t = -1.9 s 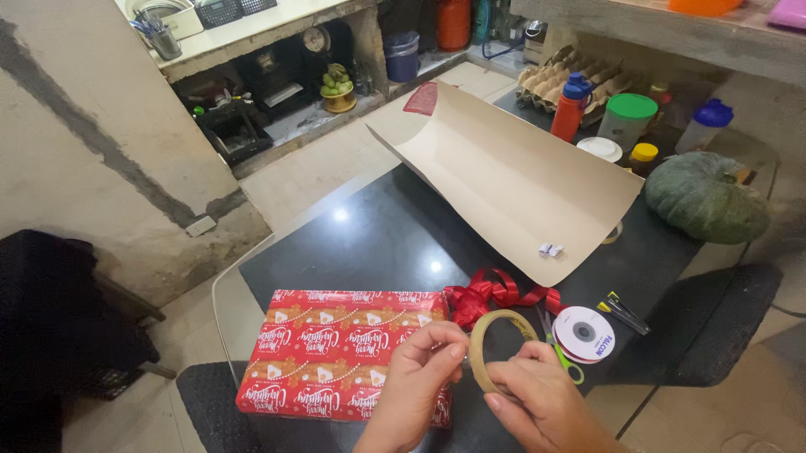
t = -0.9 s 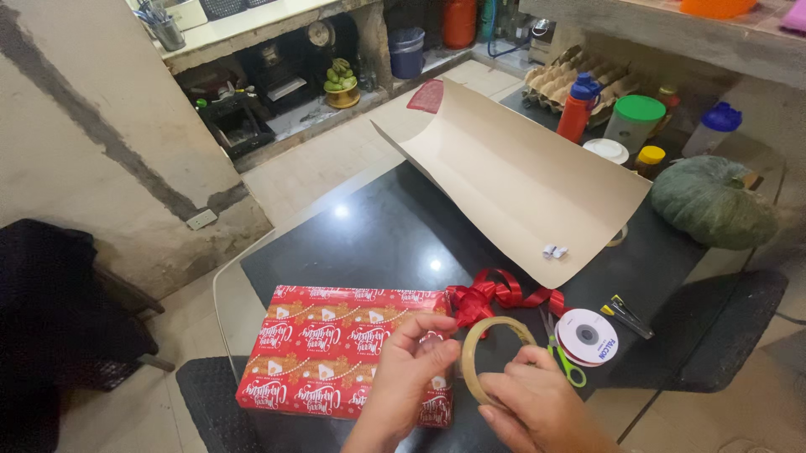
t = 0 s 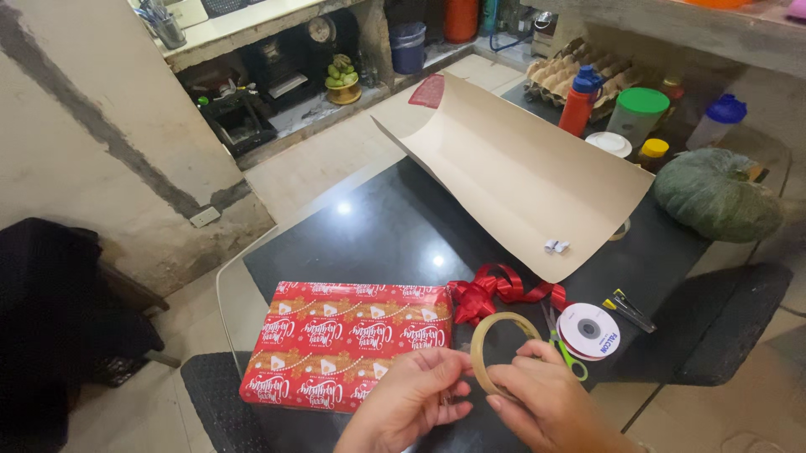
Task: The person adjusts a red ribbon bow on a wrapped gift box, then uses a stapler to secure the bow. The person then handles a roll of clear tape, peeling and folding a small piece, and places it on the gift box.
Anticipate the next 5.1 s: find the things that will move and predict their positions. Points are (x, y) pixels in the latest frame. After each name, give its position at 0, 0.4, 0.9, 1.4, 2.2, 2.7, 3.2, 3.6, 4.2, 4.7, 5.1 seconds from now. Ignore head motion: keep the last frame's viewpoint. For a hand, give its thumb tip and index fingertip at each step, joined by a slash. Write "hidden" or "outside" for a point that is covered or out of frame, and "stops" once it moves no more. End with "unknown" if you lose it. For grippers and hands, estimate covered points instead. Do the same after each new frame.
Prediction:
roll of clear tape: (508, 355) (504, 352) (471, 346) (395, 347) (365, 361) (372, 351) (369, 352) (380, 356) (395, 379) (448, 378) (465, 388)
left hand: (453, 357)/(469, 363) (444, 347)/(467, 358) (412, 345)/(432, 341) (350, 355)/(369, 343) (334, 371)/(338, 337) (312, 385)/(324, 342) (303, 376)/(321, 345) (294, 368)/(315, 338) (316, 348)/(332, 322) (370, 343)/(375, 318) (424, 345)/(407, 319)
right hand: (494, 404)/(492, 380) (490, 399)/(490, 377) (462, 391)/(459, 374) (400, 392)/(386, 366) (355, 408)/(349, 383) (362, 400)/(358, 377) (359, 380)/(361, 364) (366, 377)/(372, 364) (381, 387)/(396, 365) (445, 385)/(443, 355) (466, 373)/(462, 352)

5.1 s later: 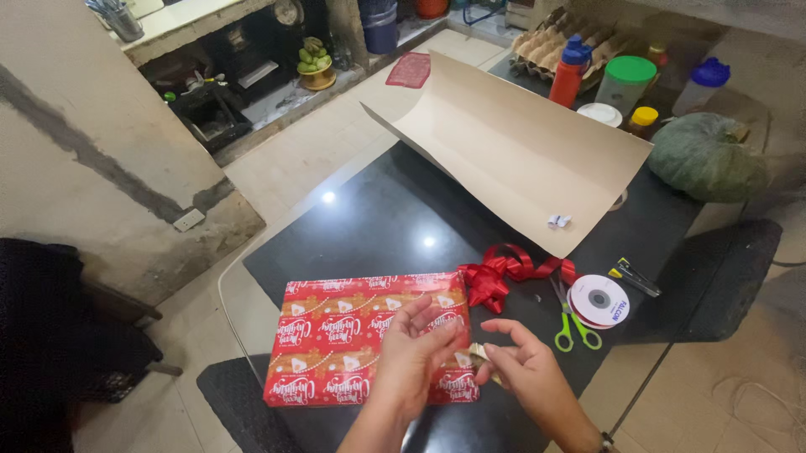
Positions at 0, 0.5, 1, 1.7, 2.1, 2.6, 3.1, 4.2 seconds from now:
roll of clear tape: (489, 364) (487, 361) (499, 376) (510, 371) stops
left hand: (449, 325)/(428, 300) (455, 322)/(421, 295) (453, 332)/(427, 305) (471, 336)/(460, 320) (476, 342)/(468, 325) (472, 352)/(473, 325) (474, 353)/(472, 330) (481, 347)/(473, 335)
right hand: (489, 349)/(482, 329) (491, 347)/(481, 333) (499, 341)/(486, 331) (511, 328)/(496, 320) (515, 322)/(502, 318) (516, 326)/(502, 319) stops

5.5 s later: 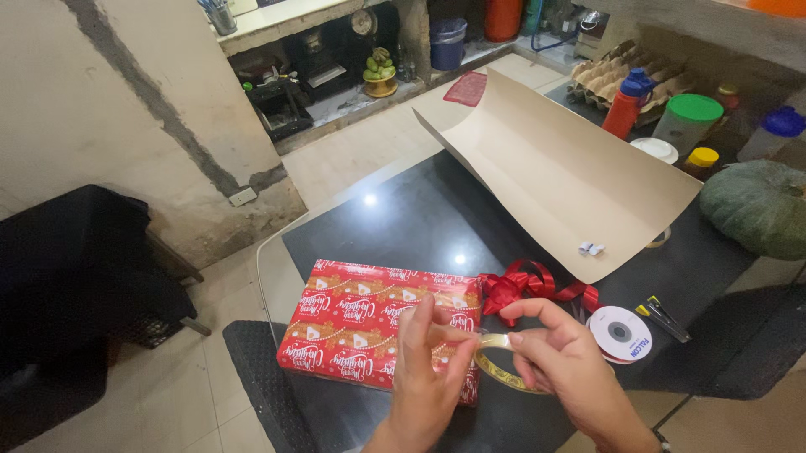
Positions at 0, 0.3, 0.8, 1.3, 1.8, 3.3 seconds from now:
roll of clear tape: (510, 364) (502, 361) (498, 352) (503, 359) (508, 367) (501, 348)
left hand: (473, 346)/(428, 298) (471, 344)/(443, 311) (469, 348)/(438, 321) (477, 342)/(469, 325) (480, 350)/(483, 321) (466, 348)/(478, 356)
right hand: (516, 337)/(503, 318) (512, 342)/(501, 323) (511, 353)/(500, 330) (509, 347)/(496, 338) (507, 331)/(501, 329) (496, 370)/(501, 358)

